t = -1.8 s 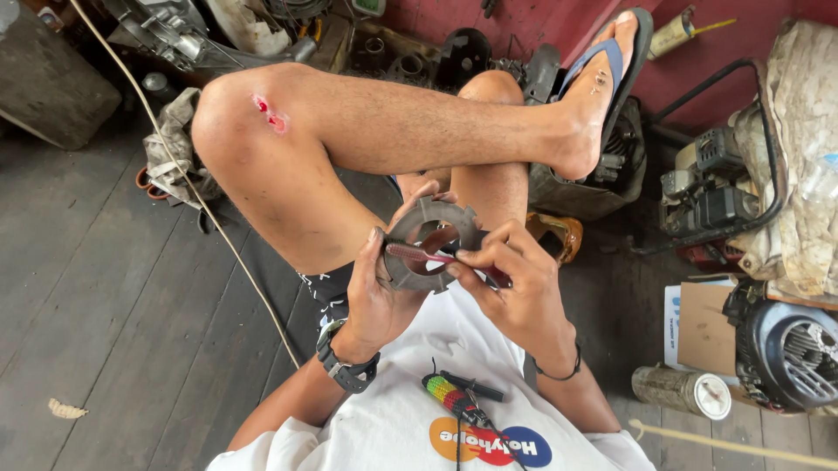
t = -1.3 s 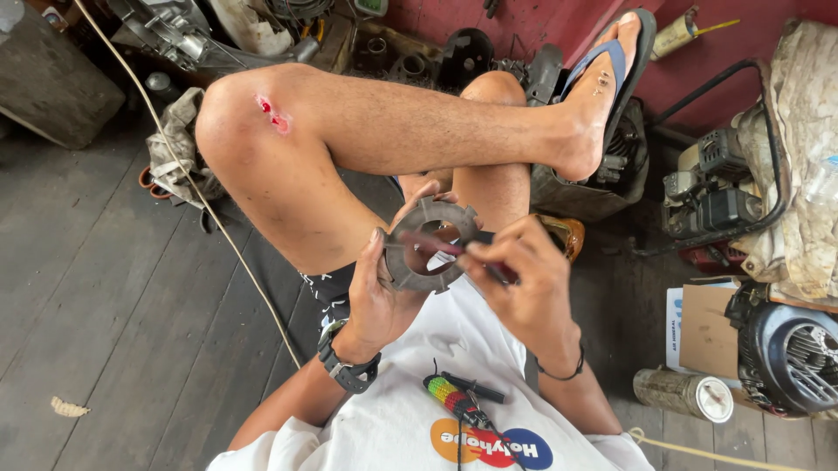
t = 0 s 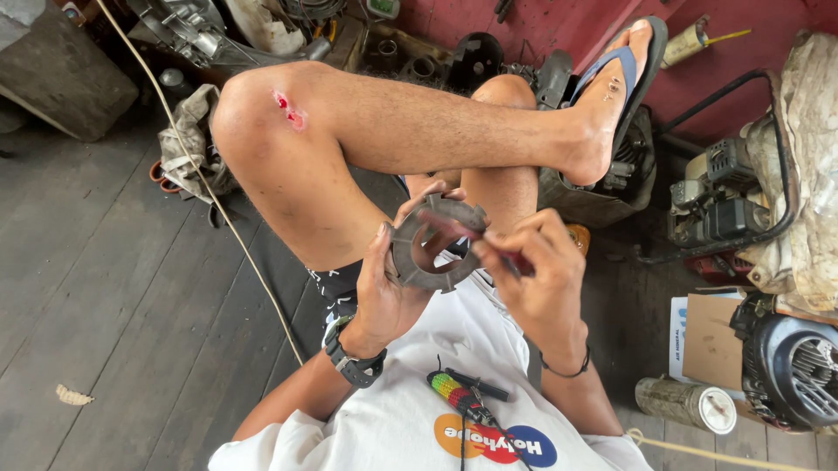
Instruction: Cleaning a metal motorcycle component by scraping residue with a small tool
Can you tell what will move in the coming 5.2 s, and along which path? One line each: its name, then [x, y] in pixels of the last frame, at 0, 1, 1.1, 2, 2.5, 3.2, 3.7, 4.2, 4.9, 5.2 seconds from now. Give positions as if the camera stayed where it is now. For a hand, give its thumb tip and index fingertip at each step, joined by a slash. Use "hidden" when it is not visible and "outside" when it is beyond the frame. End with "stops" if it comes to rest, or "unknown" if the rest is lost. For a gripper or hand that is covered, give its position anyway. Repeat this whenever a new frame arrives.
dark red toothbrush: [474, 237] [475, 237] [478, 236] [459, 256] [466, 247] [484, 234] [458, 249] [462, 252] [485, 231] [489, 227]
left hand: [383, 220]/[438, 179] [385, 226]/[433, 182] [390, 225]/[439, 186] [387, 233]/[430, 184] [391, 228]/[430, 183] [387, 231]/[425, 178] [381, 230]/[439, 210] [389, 233]/[427, 180] [393, 232]/[426, 178] [398, 230]/[431, 173]
right hand: [475, 242]/[483, 238] [476, 244]/[485, 241] [475, 242]/[488, 237] [461, 257]/[468, 252] [466, 253]/[477, 247] [479, 238]/[487, 234] [458, 252]/[470, 247] [460, 255]/[471, 247] [485, 236]/[494, 230] [488, 234]/[499, 230]

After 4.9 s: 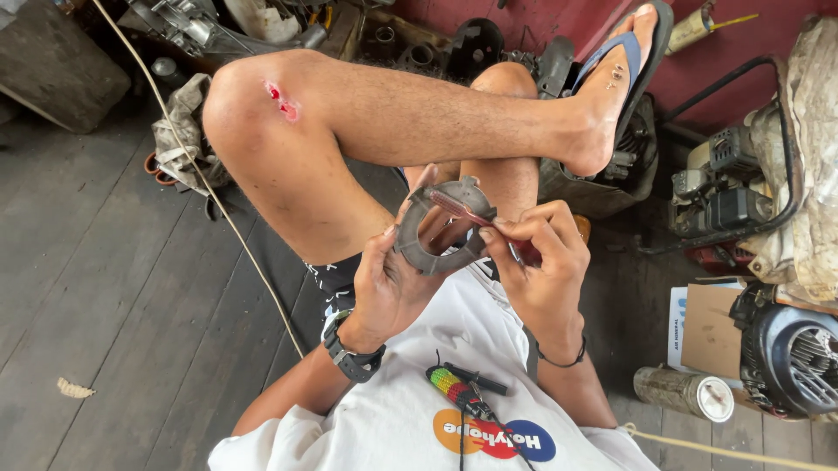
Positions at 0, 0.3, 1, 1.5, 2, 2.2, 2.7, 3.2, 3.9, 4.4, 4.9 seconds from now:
dark red toothbrush: [486, 224] [490, 219] [466, 240] [463, 246] [479, 226] [490, 216] [475, 226] [464, 239] [498, 212] stops
right hand: [485, 229]/[494, 223] [489, 226]/[500, 222] [467, 244]/[476, 242] [464, 247]/[473, 243] [480, 235]/[493, 233] [491, 226]/[505, 224] [474, 231]/[488, 230] [461, 240]/[476, 239] [496, 215]/[511, 223] stops

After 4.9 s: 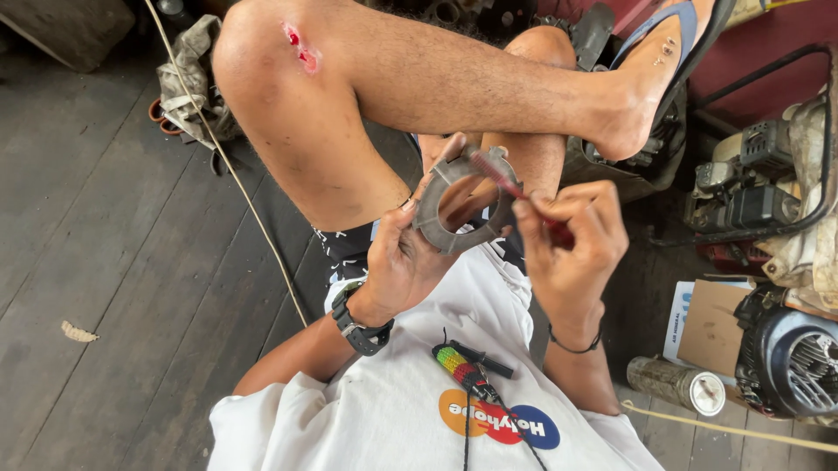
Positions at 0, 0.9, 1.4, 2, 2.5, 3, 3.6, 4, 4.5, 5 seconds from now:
gray metal clutch plate ring: [465, 203] [465, 208] [471, 212] [470, 215] [474, 220] stops
dark red toothbrush: [519, 194] [475, 227] [494, 221] [486, 228] [494, 222] [505, 215] [491, 229] [523, 208] [506, 218] [486, 232]
left hand: [411, 196]/[456, 138] [402, 188]/[465, 147] [407, 189]/[481, 166] [410, 193]/[471, 153] [418, 193]/[478, 157] [415, 196]/[476, 165] [413, 185]/[490, 164] [412, 192]/[486, 163] [404, 188]/[491, 180] [405, 185]/[487, 161]
right hand: [517, 198]/[532, 206] [476, 230]/[487, 228] [495, 225]/[507, 223] [491, 229]/[499, 228] [496, 226]/[507, 225] [505, 220]/[516, 222] [493, 232]/[502, 229] [519, 213]/[533, 212] [504, 222]/[517, 222] [488, 233]/[497, 230]

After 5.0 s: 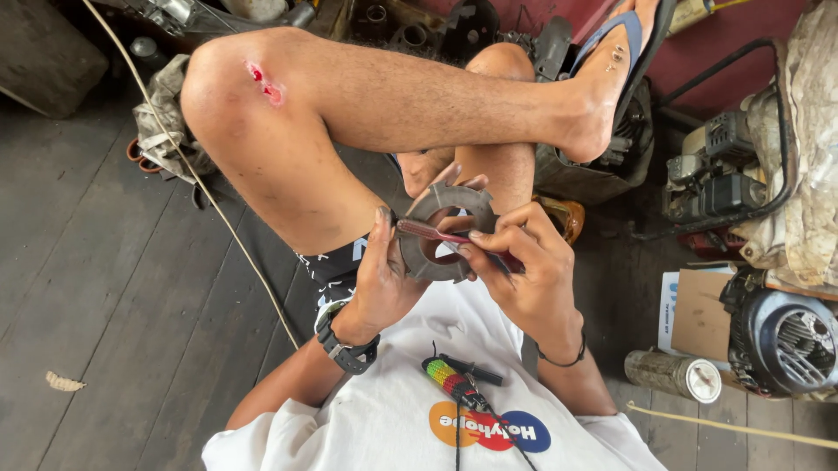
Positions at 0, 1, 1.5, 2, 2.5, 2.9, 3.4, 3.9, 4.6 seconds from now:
dark red toothbrush: [460, 241] [489, 217] [479, 223] [463, 239] [467, 238] [481, 226] [455, 245] [466, 236] [478, 225]
left hand: [374, 202]/[453, 173] [381, 207]/[452, 168] [376, 203]/[452, 172] [380, 201]/[453, 171] [379, 206]/[464, 225] [378, 204]/[449, 170] [386, 208]/[446, 172] [384, 205]/[452, 172] [381, 204]/[439, 166]
right hand: [461, 242]/[470, 238] [488, 222]/[501, 218] [479, 228]/[492, 227] [465, 240]/[474, 238] [468, 243]/[480, 240] [480, 231]/[494, 232] [458, 249]/[469, 243] [470, 240]/[480, 239] [477, 230]/[490, 229]

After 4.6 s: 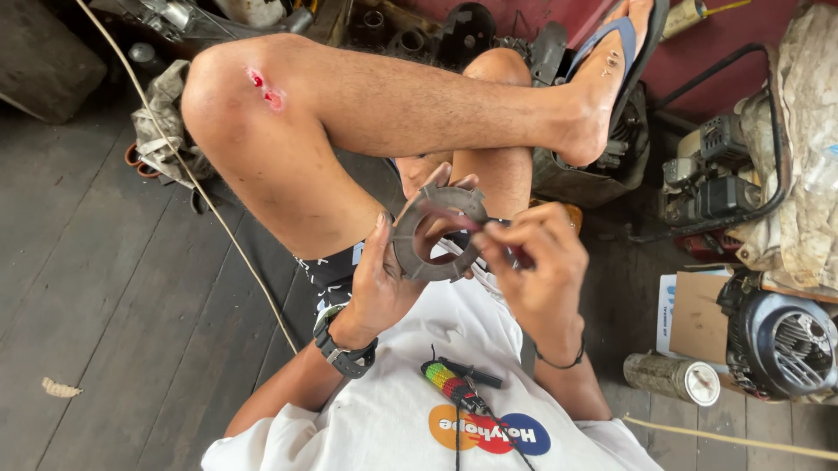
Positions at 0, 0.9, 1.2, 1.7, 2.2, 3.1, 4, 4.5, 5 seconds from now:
gray metal clutch plate ring: [440, 234] [439, 235] [436, 234] [437, 230] [441, 231] [440, 222] stops
dark red toothbrush: [477, 229] [481, 227] [481, 223] [457, 239] [468, 232] [460, 241] [464, 234] [466, 230] [481, 219]
left hand: [381, 208]/[438, 171] [378, 209]/[442, 171] [376, 208]/[441, 168] [382, 207]/[439, 172] [387, 208]/[439, 166] [382, 220]/[425, 166] [390, 230]/[418, 158] [387, 227]/[426, 204] [389, 223]/[425, 168]
right hand: [476, 233]/[488, 233] [477, 233]/[487, 230] [479, 229]/[491, 223] [458, 242]/[468, 238] [468, 239]/[478, 236] [461, 243]/[473, 243] [462, 236]/[477, 237] [464, 235]/[479, 236] [480, 223]/[493, 226]

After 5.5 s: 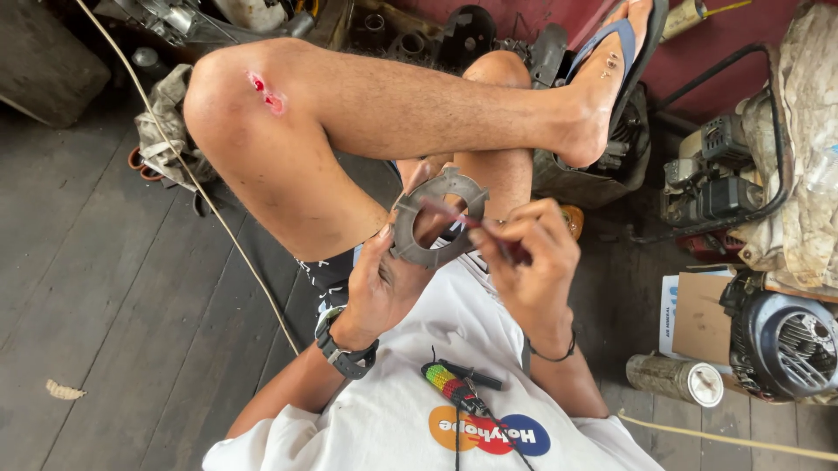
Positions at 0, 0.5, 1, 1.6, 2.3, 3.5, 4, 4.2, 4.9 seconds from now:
dark red toothbrush: [474, 224] [456, 241] [489, 212] [495, 207] [472, 229] [475, 224] [477, 216] [453, 233] [479, 212]
left hand: [388, 226]/[422, 171] [384, 222]/[418, 172] [389, 222]/[432, 170] [386, 221]/[422, 163] [378, 218]/[415, 172] [371, 210]/[418, 182] [362, 209]/[402, 184] [357, 208]/[405, 182] [386, 211]/[421, 174]
right hand: [470, 228]/[487, 231] [456, 239]/[469, 240] [489, 217]/[501, 219] [494, 209]/[504, 214] [469, 234]/[483, 235] [474, 228]/[486, 229] [475, 219]/[486, 220] [452, 235]/[466, 234] [480, 220]/[502, 227]

